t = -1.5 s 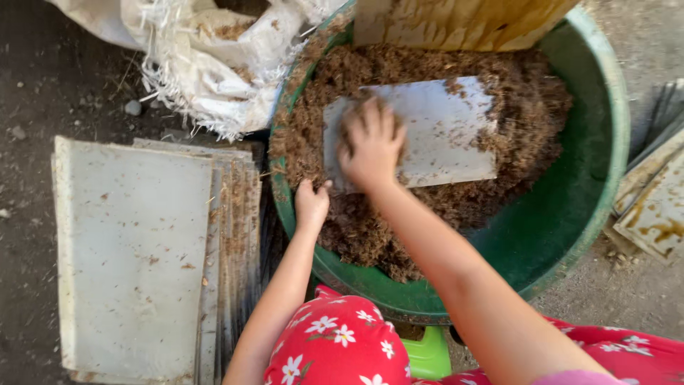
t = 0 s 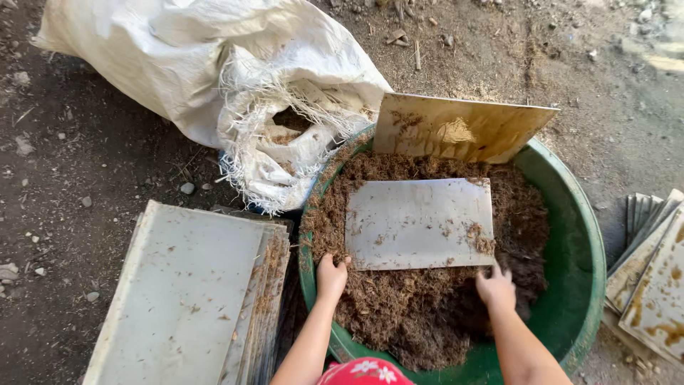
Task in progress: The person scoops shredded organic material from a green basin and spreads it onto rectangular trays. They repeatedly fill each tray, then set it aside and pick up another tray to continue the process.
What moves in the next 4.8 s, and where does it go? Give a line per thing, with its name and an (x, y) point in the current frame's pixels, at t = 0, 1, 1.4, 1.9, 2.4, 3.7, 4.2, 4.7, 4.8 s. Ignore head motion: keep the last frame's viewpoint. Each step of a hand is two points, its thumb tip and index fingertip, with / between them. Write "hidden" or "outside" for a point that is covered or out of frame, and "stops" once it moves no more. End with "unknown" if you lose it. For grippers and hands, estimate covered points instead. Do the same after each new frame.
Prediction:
handful of shredded brown fiber: hidden (394, 213) (365, 243) (485, 219) (442, 264) hidden (431, 311) (384, 247) (382, 241)
left hand: (346, 256)/(330, 251) (355, 265)/(343, 260) (351, 275)/(346, 269) (347, 276)/(334, 271) (335, 258)/(326, 246) (348, 226)/(362, 222) (338, 263)/(337, 256) (347, 272)/(346, 264) (344, 278)/(339, 268)
right hand: (478, 270)/(496, 259) (374, 223)/(382, 198) (352, 262)/(346, 247) (467, 213)/(473, 198) (425, 260)/(430, 237) (394, 344)/(417, 296) (422, 327)/(435, 298) (357, 269)/(368, 233) (354, 272)/(360, 246)

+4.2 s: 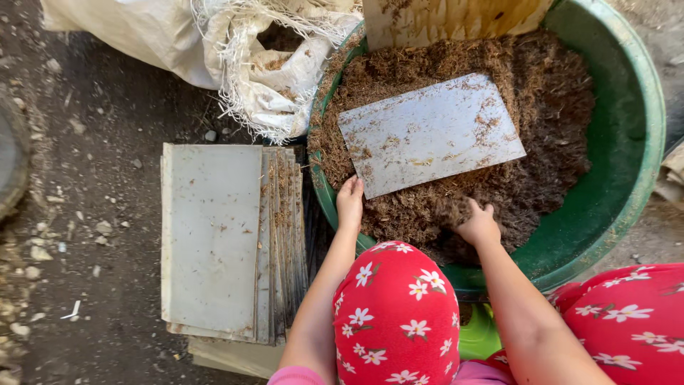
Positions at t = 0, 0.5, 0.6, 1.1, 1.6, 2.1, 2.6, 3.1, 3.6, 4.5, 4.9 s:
pale gray rectangular tray: (430, 135) (435, 130) (436, 133) (430, 143) (443, 138) (443, 142) (448, 131) (445, 128) (462, 127) (435, 142) (445, 137)
handful of shredded brown fiber: (466, 214) (396, 152) (398, 148) (518, 123) (377, 126) (439, 167) (496, 204) (459, 190) (384, 135) (508, 85) (379, 162)
left hand: (360, 179)/(360, 174) (372, 187)/(371, 181) (371, 194)/(365, 186) (375, 199)/(364, 191) (372, 206)/(360, 191) (380, 196)/(367, 189) (384, 182)/(369, 176) (389, 177)/(379, 178) (392, 199)/(389, 186) (388, 203)/(378, 197) (377, 209)/(379, 202)
right hand: (457, 230)/(469, 201) (371, 178)/(378, 140) (374, 184)/(376, 157) (494, 130)/(515, 120) (380, 148)/(376, 121) (534, 118)/(551, 104) (476, 213)/(502, 188) (453, 206)/(453, 185) (381, 183)/(368, 169) (484, 86)/(485, 68) (366, 180)/(359, 164)

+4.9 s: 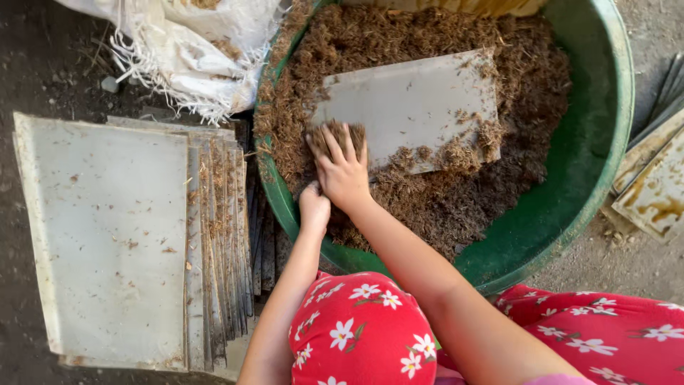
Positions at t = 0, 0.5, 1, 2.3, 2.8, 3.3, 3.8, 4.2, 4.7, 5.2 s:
pale gray rectangular tray: (408, 115) (399, 116) (408, 116) (394, 115) (403, 120) (409, 117) (407, 119) (403, 129) (404, 118) (407, 112)
handful of shredded brown fiber: (337, 142) (482, 135) (353, 48) hidden (472, 183) (423, 204) (388, 128) (463, 54) (380, 141) hidden
left hand: (329, 189)/(331, 180) (329, 187)/(326, 177) (327, 185)/(320, 172) (323, 186)/(315, 173) (326, 186)/(317, 174) (332, 178)/(329, 166) (332, 182)/(327, 171) (326, 190)/(326, 182) (325, 176)/(327, 170) (322, 109)/(316, 107)
right hand: (321, 162)/(313, 142) (450, 134)/(473, 114) (327, 69)/(320, 44) (454, 121)/(473, 100) (457, 184)/(481, 166) (410, 213)/(421, 194) (366, 133)/(387, 99) (442, 68)/(452, 44) (374, 151)/(369, 120) (536, 107)/(547, 80)

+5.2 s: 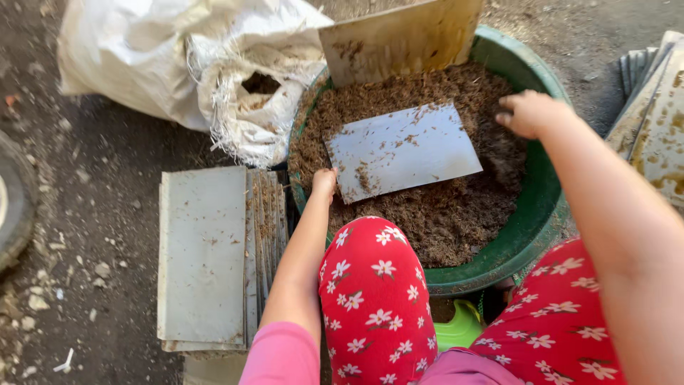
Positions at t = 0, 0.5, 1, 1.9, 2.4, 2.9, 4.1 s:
pale gray rectangular tray: (403, 152) (403, 115) (376, 85) outside outside outside outside
yellow-stained rectangular tray: (401, 41) (401, 41) (401, 41) (401, 41) (401, 41) (401, 41) (419, 28)
left hand: (340, 163)/(338, 165) (355, 93)/(343, 87) (343, 48)/(340, 32) outside outside (317, 332)/(319, 318) (349, 38)/outside
right hand: (496, 122)/(501, 103) (494, 110)/(502, 76) (458, 102)/(466, 70) unknown

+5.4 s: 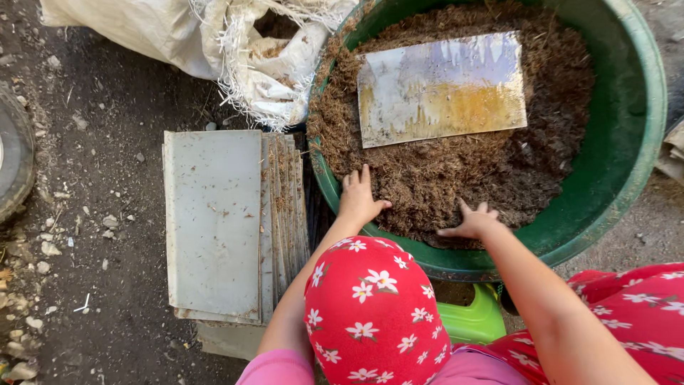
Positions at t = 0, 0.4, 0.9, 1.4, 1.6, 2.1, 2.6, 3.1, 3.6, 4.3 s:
yellow-stained rectangular tray: (441, 90) (441, 90) (441, 93) (429, 114) (431, 112) (433, 121) (438, 113) (433, 129) (429, 124) (439, 112)
handful of shredded brown fiber: hidden hidden (468, 213) (447, 178) (406, 149) (499, 101) (360, 130) (532, 69) (449, 77) (487, 216)
left hand: (389, 206)/(362, 164) (384, 222)/(372, 172) (360, 141)/(354, 134) (367, 174)/(362, 168) (372, 177)/(377, 177) (377, 190)/(375, 196) (372, 189)/(372, 191) (376, 197)/(366, 195) (368, 194)/(361, 192) (375, 178)/(364, 176)
right hand: (439, 232)/(461, 197) (430, 243)/(458, 205) (457, 235)/(457, 214) (434, 201)/(455, 162) (381, 180)/(387, 139) (466, 107)/(484, 86) (351, 155)/(343, 128) (498, 59)/(518, 40) (429, 101)/(433, 81) (450, 230)/(481, 202)

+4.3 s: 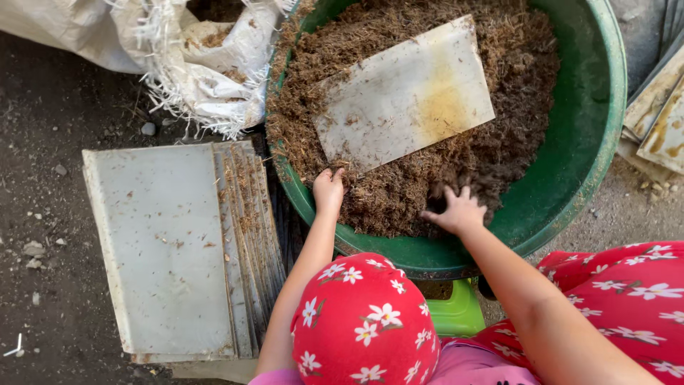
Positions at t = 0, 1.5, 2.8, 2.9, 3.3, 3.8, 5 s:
yellow-stained rectangular tray: (404, 96) (420, 91) (411, 109) (409, 109) (406, 112) (406, 108) (426, 51)
handful of shredded brown fiber: (454, 199) (355, 132) (415, 40) (359, 57) (434, 121) (336, 132) hidden
left hand: (341, 170)/(329, 167) (352, 177)/(354, 173) (348, 182)/(348, 186) (346, 183)/(346, 184) (344, 187)/(337, 189) (341, 188)/(338, 187) (321, 45)/(320, 37)
right hand: (420, 216)/(448, 185) (342, 167)/(333, 147) (392, 53)/(404, 30) (360, 82)/(357, 57) (413, 130)/(410, 113) (335, 144)/(314, 123) (392, 224)/(408, 178)

